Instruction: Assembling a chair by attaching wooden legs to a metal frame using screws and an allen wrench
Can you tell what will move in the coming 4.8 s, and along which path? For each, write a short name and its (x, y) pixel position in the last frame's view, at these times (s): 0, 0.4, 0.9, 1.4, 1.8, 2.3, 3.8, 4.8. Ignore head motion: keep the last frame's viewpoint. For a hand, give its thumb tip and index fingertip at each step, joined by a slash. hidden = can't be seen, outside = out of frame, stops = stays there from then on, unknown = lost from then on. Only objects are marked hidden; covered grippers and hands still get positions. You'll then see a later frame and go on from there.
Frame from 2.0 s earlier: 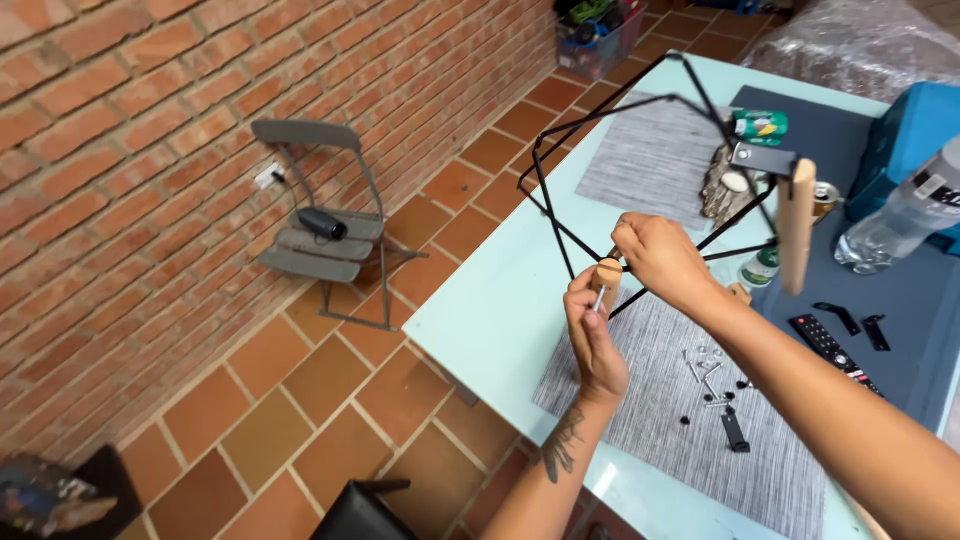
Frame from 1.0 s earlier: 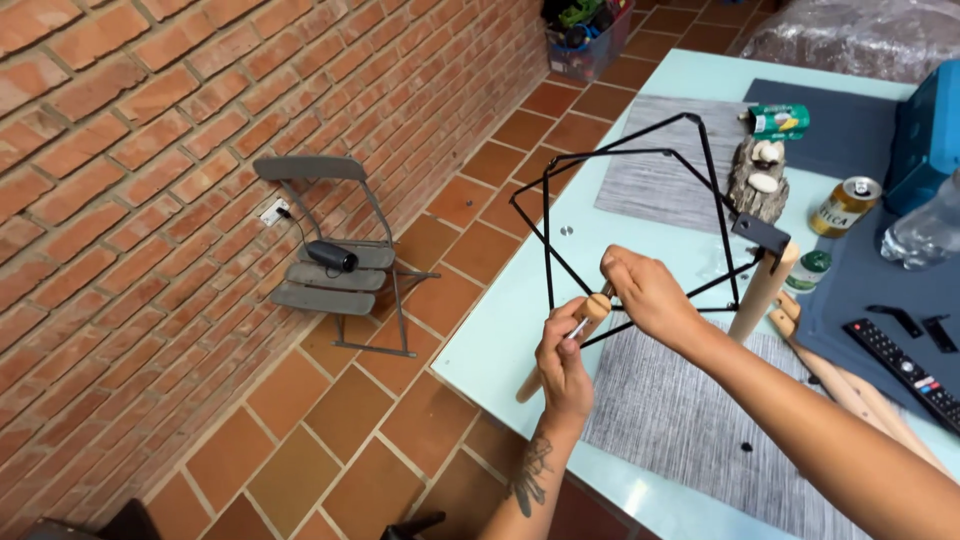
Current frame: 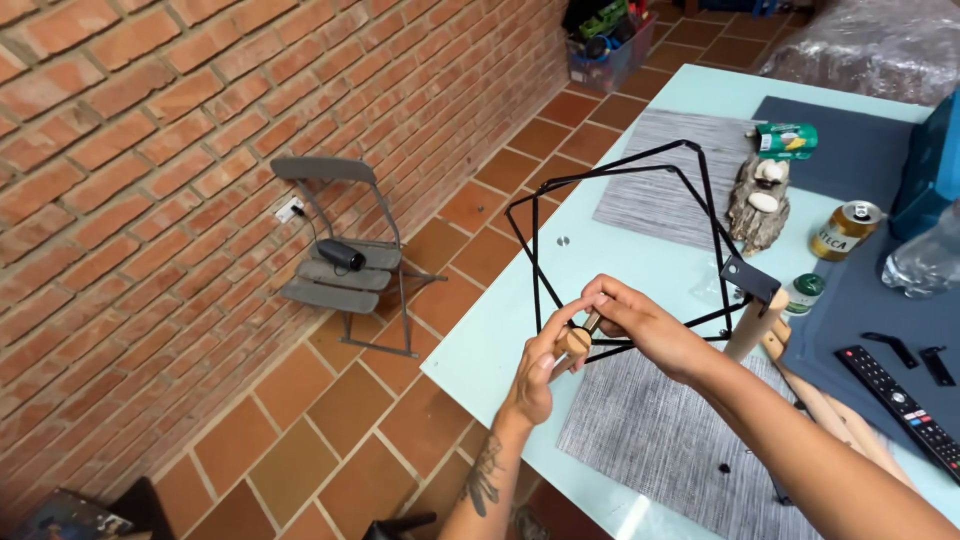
black metal chair frame with wooden legs: (630, 255) (633, 257) (628, 258) (634, 259) (636, 261) (633, 259) (632, 218) (640, 226)
silver allen wrench: (559, 361) (563, 370) (560, 372) (561, 377) (562, 377) (562, 373) (525, 303) (538, 307)
T-handle socket wrench: (593, 320) (596, 326) (607, 320) (599, 331) (596, 340) (606, 327) (582, 274) (599, 268)
left hand: (555, 361)/(588, 302) (553, 365)/(571, 319) (551, 369)/(569, 319) (553, 377)/(574, 329) (551, 378)/(572, 335) (553, 364)/(575, 336) (540, 269)/(568, 271) (552, 276)/(580, 280)
right hand: (592, 297)/(582, 313) (593, 305)/(588, 328) (636, 382)/(582, 296) (598, 313)/(590, 314) (584, 296)/(620, 343) (619, 302)/(643, 340) (575, 254)/(560, 273) (602, 250)/(600, 261)

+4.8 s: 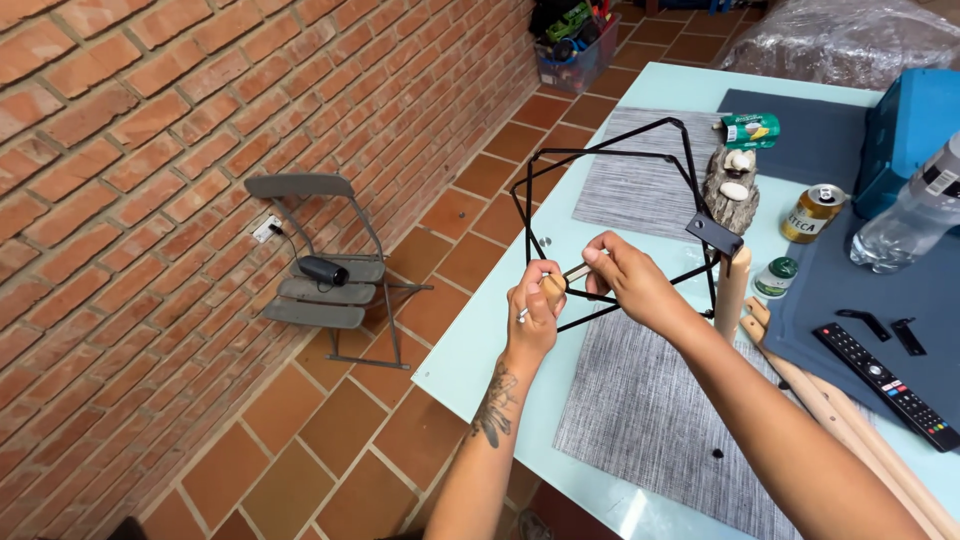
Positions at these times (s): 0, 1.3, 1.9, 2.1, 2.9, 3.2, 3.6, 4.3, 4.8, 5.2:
silver allen wrench: (523, 314) (519, 331) (518, 324) (522, 325) (526, 324) (525, 326) (529, 330) (532, 346) (538, 339) (542, 330)
T-handle socket wrench: (581, 270) (579, 286) (569, 291) (568, 290) (570, 296) (569, 298) (572, 301) (573, 302) stops
left hand: (536, 281)/(564, 282) (536, 304)/(556, 286) (543, 310)/(517, 284) (494, 323)/(519, 321) (506, 309)/(529, 344) (509, 315)/(525, 339) (529, 334)/(529, 355) (538, 365)/(533, 381) (527, 358)/(516, 365) (513, 348)/(515, 344)
right hand: (582, 251)/(581, 263) (577, 296)/(560, 277) (559, 305)/(558, 296) (559, 303)/(555, 292) (562, 307)/(559, 297) (560, 308)/(557, 297) (561, 310)/(559, 300) (559, 367)/(567, 312) (569, 362)/(589, 310) (564, 342)/(587, 313)

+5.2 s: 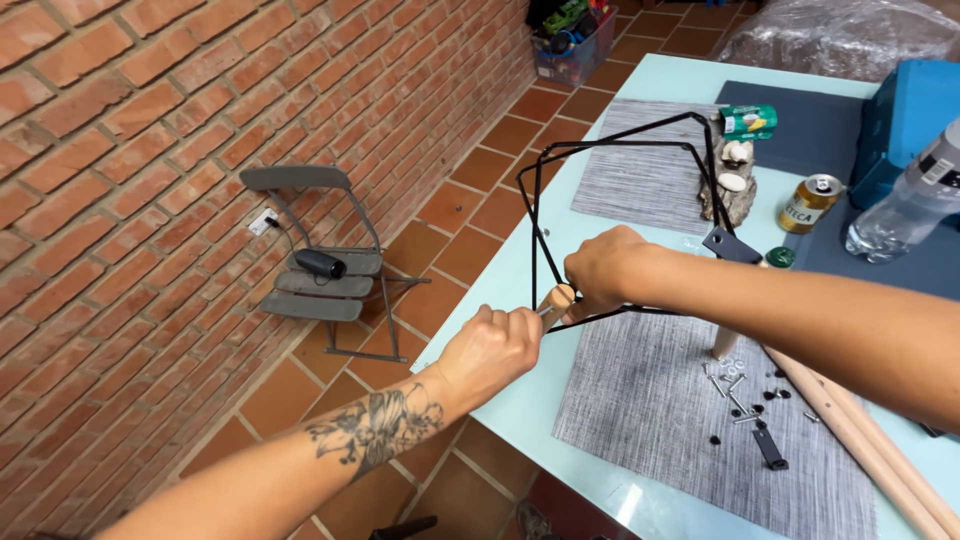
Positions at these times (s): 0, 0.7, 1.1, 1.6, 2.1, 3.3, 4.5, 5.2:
black metal chair frame with wooden legs: (627, 222) (625, 225) (628, 223) (630, 226) (633, 231) (621, 225) (620, 230) (621, 241)
silver allen wrench: (543, 312) (531, 317) (534, 316) (534, 317) (542, 325) (529, 326) (529, 342) (541, 346)
T-handle socket wrench: (578, 289) (570, 289) (572, 289) (571, 293) (579, 295) (574, 281) (575, 299) (579, 312)
left hand: (514, 329)/(516, 326) (524, 300)/(529, 333) (528, 311)/(520, 332) (527, 311)/(517, 336) (542, 331)/(524, 354) (528, 322)/(529, 341) (541, 346)/(526, 358) (532, 355)/(520, 351)
right hand: (565, 323)/(588, 295) (564, 316)/(582, 299) (566, 309)/(583, 298) (571, 311)/(584, 303) (585, 321)/(588, 298) (579, 296)/(558, 252) (559, 275)/(610, 294) (563, 301)/(599, 313)

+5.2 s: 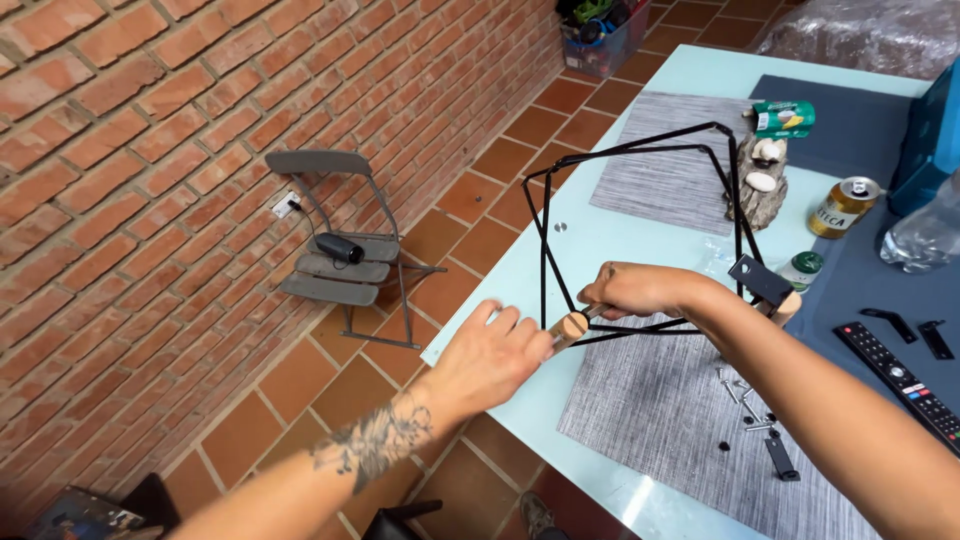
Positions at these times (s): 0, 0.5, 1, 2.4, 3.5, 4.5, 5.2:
silver allen wrench: (555, 341) (552, 344) (546, 351) (537, 353) (544, 362) (540, 360) (549, 366)
T-handle socket wrench: (595, 309) (594, 303) (593, 314) (590, 315) (590, 318) (581, 327) (590, 327)
left hand: (545, 350)/(534, 345) (557, 355)/(571, 370) (540, 369)/(538, 368) (543, 354)/(534, 382) (534, 359)/(552, 384) (520, 373)/(520, 362) (541, 359)/(557, 385)
right hand: (580, 298)/(616, 311) (567, 283)/(621, 294) (581, 304)/(619, 320) (573, 287)/(619, 302) (572, 296)/(616, 309) (584, 314)/(599, 335) (567, 300)/(613, 320)

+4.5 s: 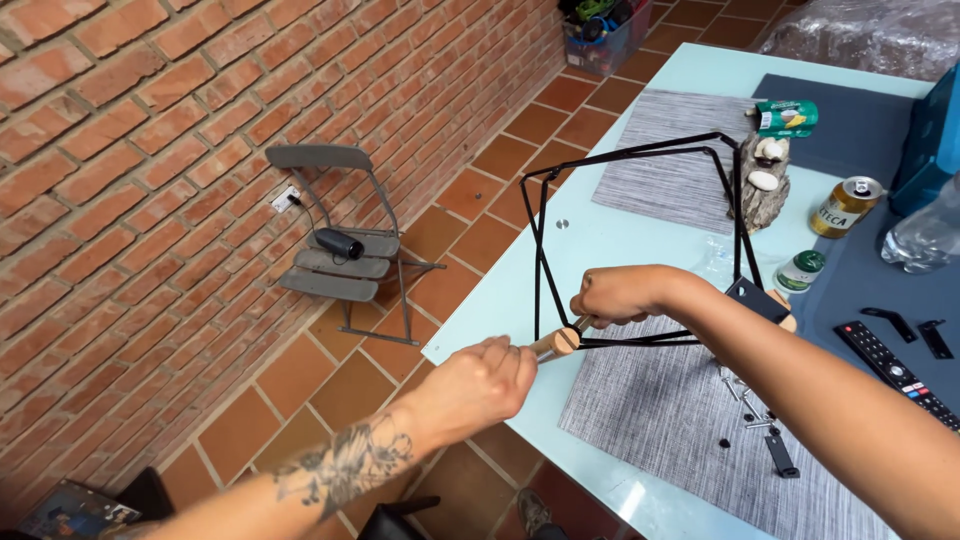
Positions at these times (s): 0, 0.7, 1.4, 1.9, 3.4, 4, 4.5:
left hand: (521, 365)/(521, 354) (543, 351)/(559, 377) (538, 360)/(541, 388) (510, 361)/(519, 379) (520, 369)/(525, 356) (517, 356)/(515, 374) (514, 359)/(525, 356)
right hand: (587, 309)/(601, 330) (570, 293)/(615, 314) (564, 289)/(612, 302) (587, 303)/(596, 311) (587, 306)/(593, 314) (551, 291)/(588, 305) (550, 276)/(599, 302)

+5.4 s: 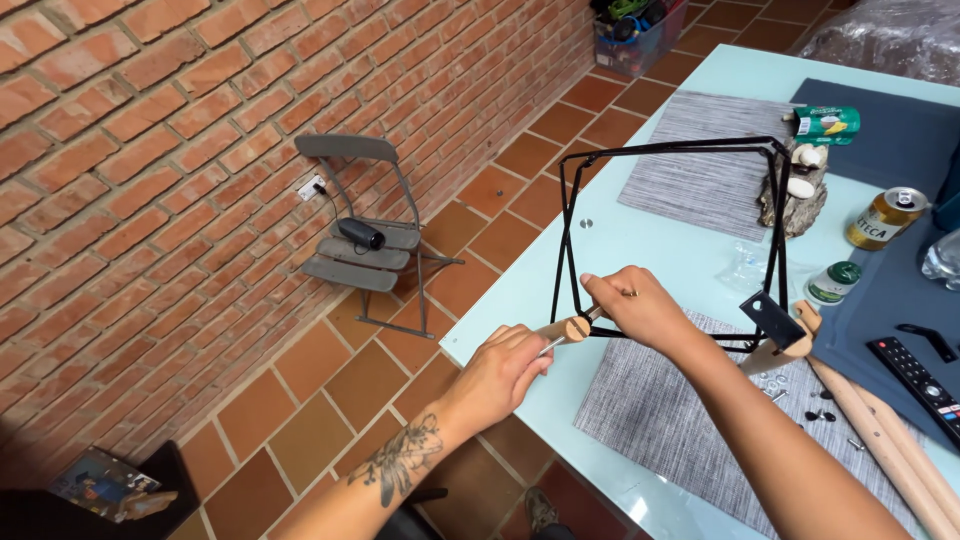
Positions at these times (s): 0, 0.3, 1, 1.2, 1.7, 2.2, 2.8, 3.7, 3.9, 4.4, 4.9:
black metal chair frame with wooden legs: (675, 247) (679, 252) (679, 251) (684, 247) (684, 243) (687, 235) (695, 226) (693, 228) (689, 227) (694, 225) (698, 223)
silver allen wrench: (550, 345) (544, 352) (548, 336) (555, 331) (556, 325) (549, 312) (568, 303) stops
T-handle socket wrench: (597, 310) (588, 321) (595, 311) (599, 306) (600, 298) (602, 288) (615, 274) (609, 281) (609, 278) (612, 277) (617, 273)
left hand: (552, 361)/(542, 369) (540, 363)/(535, 364) (542, 340)/(562, 317) (552, 331)/(568, 319) (550, 326)/(548, 342) (540, 324)/(562, 326) (563, 307)/(570, 327) (570, 309)/(563, 322) (563, 309)/(568, 329) (564, 322)/(593, 317) (568, 321)/(568, 344)
right hand: (588, 285)/(621, 317) (584, 295)/(603, 314) (599, 296)/(591, 307) (605, 290)/(595, 300) (603, 274)/(601, 292) (606, 264)/(602, 275) (622, 252)/(614, 268) (621, 268)/(632, 284) (602, 246)/(617, 261) (612, 244)/(605, 273) (614, 242)/(607, 274)

